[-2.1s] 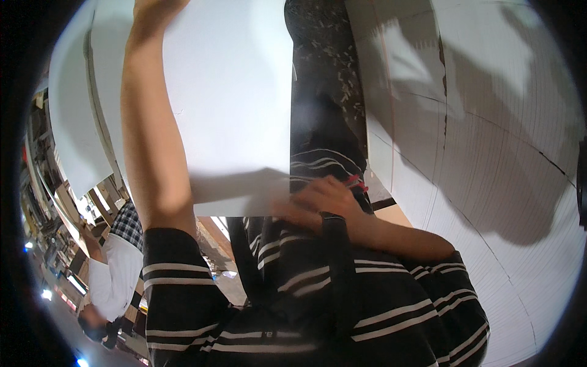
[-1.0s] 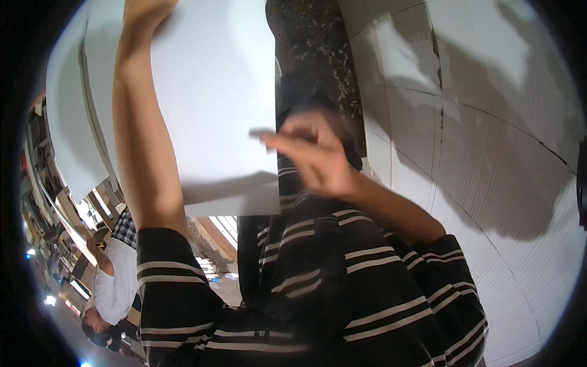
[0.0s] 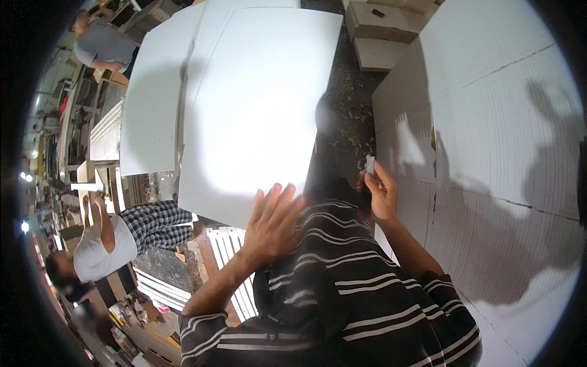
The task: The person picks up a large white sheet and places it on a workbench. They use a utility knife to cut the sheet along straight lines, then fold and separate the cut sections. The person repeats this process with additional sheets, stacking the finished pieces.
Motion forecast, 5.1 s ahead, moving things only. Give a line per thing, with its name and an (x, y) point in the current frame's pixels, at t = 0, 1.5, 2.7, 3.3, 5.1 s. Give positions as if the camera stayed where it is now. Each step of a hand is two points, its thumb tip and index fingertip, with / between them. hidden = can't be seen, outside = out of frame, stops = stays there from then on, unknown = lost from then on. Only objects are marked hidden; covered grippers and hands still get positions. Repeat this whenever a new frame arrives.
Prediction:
white panel with curved notch: (252, 110) (234, 146) (256, 71) (273, 93) (276, 101)
red and black utility knife: (366, 174) (339, 74) (350, 135) (304, 231) (340, 177)
left hand: (298, 230)/(301, 197) (233, 265)/(233, 260) outside (283, 20)/(279, 7) unknown
right hand: (363, 174)/(364, 157) (332, 76)/(329, 61) (336, 129)/(345, 121) (323, 216)/(315, 211) (337, 188)/(345, 170)

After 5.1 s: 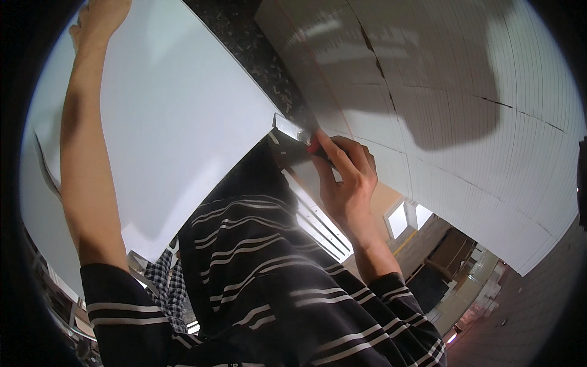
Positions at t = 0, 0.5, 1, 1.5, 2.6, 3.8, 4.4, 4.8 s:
red and black utility knife: (314, 145) (314, 136) (312, 127) (313, 124) (314, 113) (264, 43) (254, 11) outside
right hand: (316, 159)/(319, 134) (316, 149)/(316, 122) (323, 139)/(317, 114) (323, 137)/(317, 110) (323, 127)/(313, 97) (291, 60)/(267, 30) (266, 20)/outside outside

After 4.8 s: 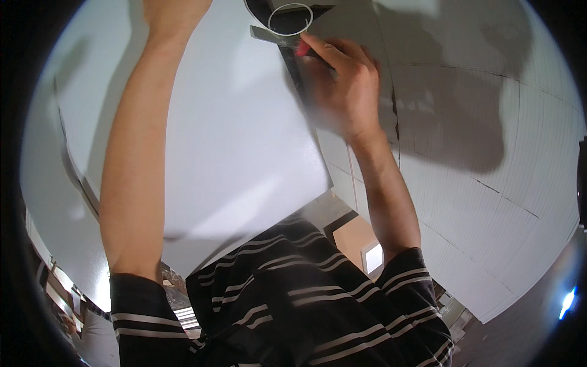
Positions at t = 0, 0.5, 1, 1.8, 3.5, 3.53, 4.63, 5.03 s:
red and black utility knife: (303, 48) (295, 31) (345, 62) (325, 93) (319, 80) (319, 80) (315, 77) (309, 63)
right hand: (308, 62)/(303, 40) (300, 42)/(290, 22) (343, 72)/(342, 52) (329, 108)/(322, 84) (320, 95)/(317, 70) (320, 95)/(317, 70) (327, 91)/(317, 68) (317, 74)/(309, 51)

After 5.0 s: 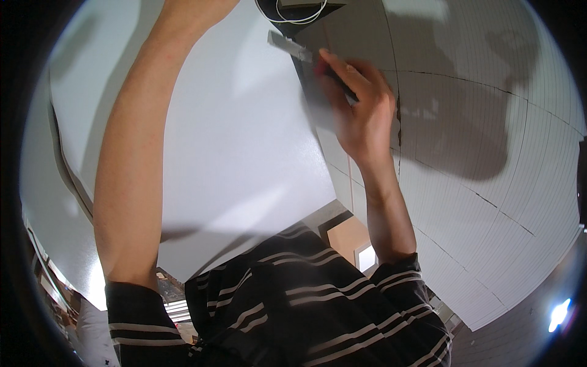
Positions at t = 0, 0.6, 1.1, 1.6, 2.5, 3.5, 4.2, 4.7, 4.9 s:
red and black utility knife: (322, 66) (326, 57) (317, 46) (307, 38) (294, 18) outside outside outside outside
right hand: (329, 78)/(324, 53) (341, 70)/(327, 47) (330, 55)/(316, 32) (320, 48)/(309, 26) (304, 32)/(300, 9) (301, 10)/outside outside outside outside

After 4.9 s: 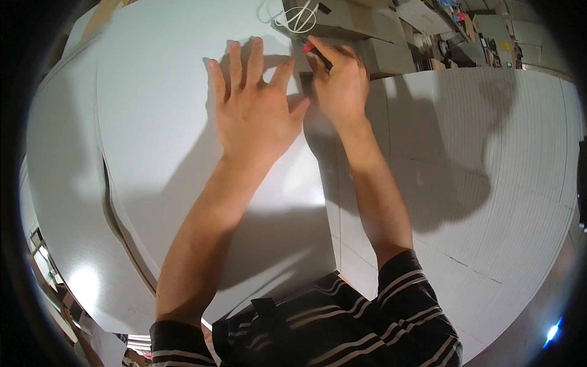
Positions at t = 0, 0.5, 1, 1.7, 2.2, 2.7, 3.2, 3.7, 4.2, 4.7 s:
red and black utility knife: (309, 48) (299, 16) (322, 5) (284, 11) (267, 7) (268, 3) (283, 28) (304, 109) (308, 129) (291, 17)
left hand: (296, 97)/(288, 61) (304, 104)/(299, 75) (311, 108)/(310, 86) (217, 71)/(206, 56) (202, 59)/(198, 50) (201, 60)/(198, 49) (203, 58)/(200, 50) (159, 70)/(143, 64) (137, 85)/(118, 79) (239, 66)/(228, 45)
right hand: (315, 56)/(313, 41) (303, 23)/(304, 10) (316, 14)/(321, 7) (277, 13)/(272, 0) (265, 5)/outside (267, 4)/outside (271, 31)/(253, 24) (297, 121)/(278, 118) (301, 133)/(288, 120) (289, 21)/(287, 6)

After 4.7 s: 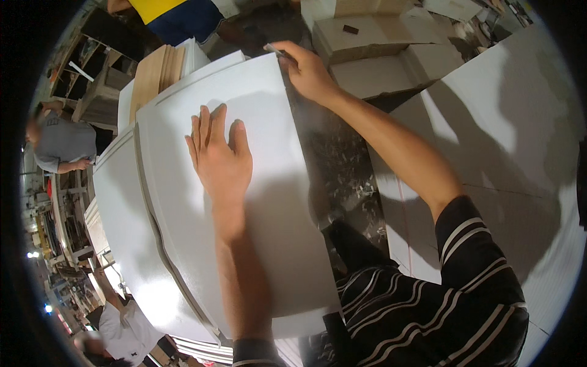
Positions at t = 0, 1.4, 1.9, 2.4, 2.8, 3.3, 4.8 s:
white panel with curved notch: (243, 179) (243, 179) (243, 179) (243, 179) (243, 179) (243, 179) (251, 194)
red and black utility knife: (283, 53) (332, 211) (309, 165) (342, 220) (347, 236) (370, 243) (358, 244)
left hand: (239, 125)/(223, 107) (231, 115)/(223, 97) (228, 114)/(221, 96) (225, 113)/(219, 94) (230, 98)/(222, 79) (247, 115)/(235, 92) (300, 309)/(303, 305)
right hand: (283, 58)/(273, 44) (316, 221)/(292, 222) (310, 174)/(296, 158) (331, 226)/(306, 232) (336, 247)/(317, 248) (365, 246)/(348, 240) (342, 248)/(343, 239)

